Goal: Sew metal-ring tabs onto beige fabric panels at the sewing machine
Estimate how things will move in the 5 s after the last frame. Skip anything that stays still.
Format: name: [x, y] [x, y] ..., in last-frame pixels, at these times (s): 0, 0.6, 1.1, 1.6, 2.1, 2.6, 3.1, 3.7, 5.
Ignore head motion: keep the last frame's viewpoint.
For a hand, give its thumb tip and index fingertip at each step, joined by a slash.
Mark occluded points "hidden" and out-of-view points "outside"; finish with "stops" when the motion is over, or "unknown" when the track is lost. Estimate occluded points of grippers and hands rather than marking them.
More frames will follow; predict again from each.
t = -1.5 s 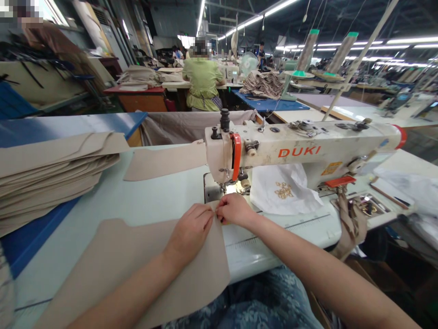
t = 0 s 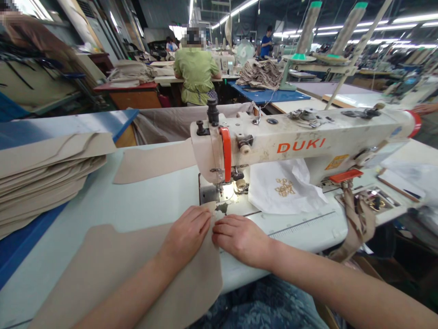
beige fabric panel: [136, 271] [138, 268] [135, 271] [134, 274] [145, 260] [160, 233] [160, 228] [160, 234] [158, 238]
small beige tab with metal ring: [213, 217] [214, 217] [214, 215] [213, 213] [217, 206] [221, 193] [221, 192] [222, 193] [220, 197]
left hand: [211, 218]/[214, 220] [213, 218]/[214, 221] [212, 221]/[216, 220] [209, 222]/[215, 219] [215, 216]/[219, 214] [220, 199]/[223, 200] [220, 196]/[224, 196] [220, 197]/[223, 197] [217, 204]/[222, 195]
right hand: [214, 245]/[215, 243] [215, 244]/[216, 244] [215, 240]/[216, 239] [215, 233]/[215, 231] [218, 226]/[220, 225] [224, 209]/[224, 208] [224, 207]/[223, 206] [224, 208]/[224, 207] [224, 215]/[222, 212]

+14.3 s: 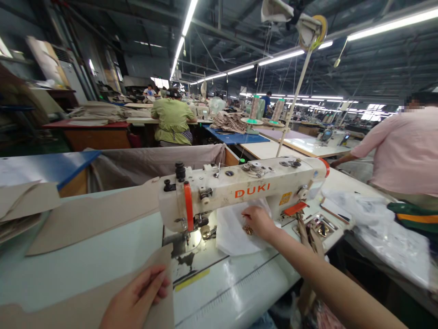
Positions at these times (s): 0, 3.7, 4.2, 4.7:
right hand: [241, 219]/[238, 220] [306, 240]/[293, 226] [302, 247]/[287, 233] outside

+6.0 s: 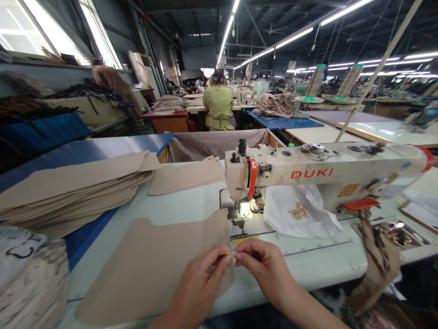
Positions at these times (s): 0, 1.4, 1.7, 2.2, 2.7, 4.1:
beige fabric panel: [157, 265] [162, 273] [165, 275] [167, 275] [168, 274] [168, 270]
small beige tab with metal ring: [233, 254] [227, 226] [229, 224] [232, 224] [232, 225] [230, 231]
left hand: [231, 257]/[233, 265] [223, 236]/[226, 226] [227, 227]/[230, 232] stops
right hand: [235, 255]/[233, 261] [230, 230]/[230, 231] [230, 229]/[230, 231] [237, 227]/[233, 230] [235, 234]/[233, 233] [231, 253]/[232, 254]

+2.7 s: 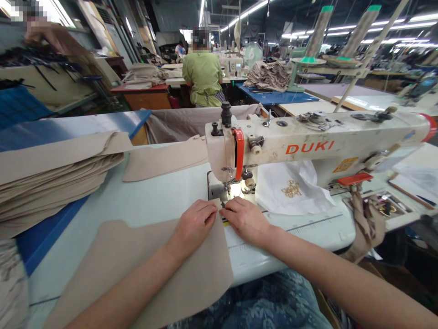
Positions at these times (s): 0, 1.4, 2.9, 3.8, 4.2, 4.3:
beige fabric panel: [146, 268] [145, 264] [146, 265] [152, 258] [170, 228] [170, 226]
small beige tab with metal ring: [220, 208] [217, 215] [218, 213] [222, 206] [229, 192] [229, 191]
left hand: [215, 210]/[218, 215] [217, 211]/[218, 216] [217, 212]/[219, 215] [218, 212]/[221, 211] [228, 195]/[230, 195] [228, 193]/[230, 194]
right hand: [223, 217]/[222, 217] [220, 237]/[220, 238] [221, 229]/[220, 228] [223, 223]/[224, 223] [231, 209]/[231, 207] [231, 206]/[230, 205]

